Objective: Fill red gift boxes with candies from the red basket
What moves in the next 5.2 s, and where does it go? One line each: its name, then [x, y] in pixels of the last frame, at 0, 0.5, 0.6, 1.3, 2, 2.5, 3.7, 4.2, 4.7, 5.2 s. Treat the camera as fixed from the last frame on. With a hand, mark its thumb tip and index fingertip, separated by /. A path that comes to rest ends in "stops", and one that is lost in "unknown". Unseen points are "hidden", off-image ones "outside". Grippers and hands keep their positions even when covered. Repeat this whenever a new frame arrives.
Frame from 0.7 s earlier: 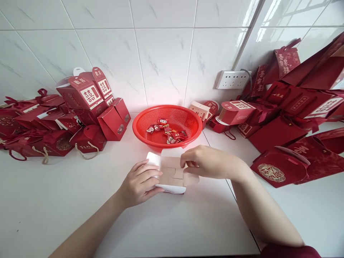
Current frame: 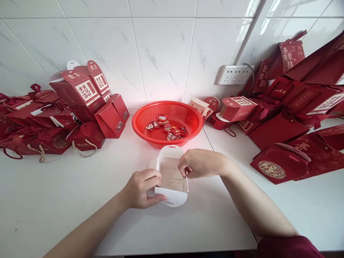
open gift box with white interior: [173, 179] [169, 173] [169, 175] [161, 169] [166, 171] stops
handful of red and gold wrapped candies: hidden hidden hidden hidden hidden hidden [173, 139] [169, 138] [171, 137] [170, 172]
left hand: [165, 196]/[157, 188] [165, 191]/[152, 190] [166, 197]/[152, 195] [156, 186]/[149, 181] [129, 158]/[132, 153] [135, 151]/[136, 152] [166, 130]/[162, 139] [169, 135]/[171, 145] [169, 144]/[168, 152] [153, 148]/[152, 147]
right hand: [191, 173]/[186, 180] [186, 165]/[178, 168] [180, 163]/[172, 161] [160, 144]/[165, 148] [164, 127]/[164, 123] [164, 132]/[163, 129] [171, 157]/[173, 153] [168, 138]/[166, 149] [170, 141]/[169, 150] [183, 136]/[182, 137]

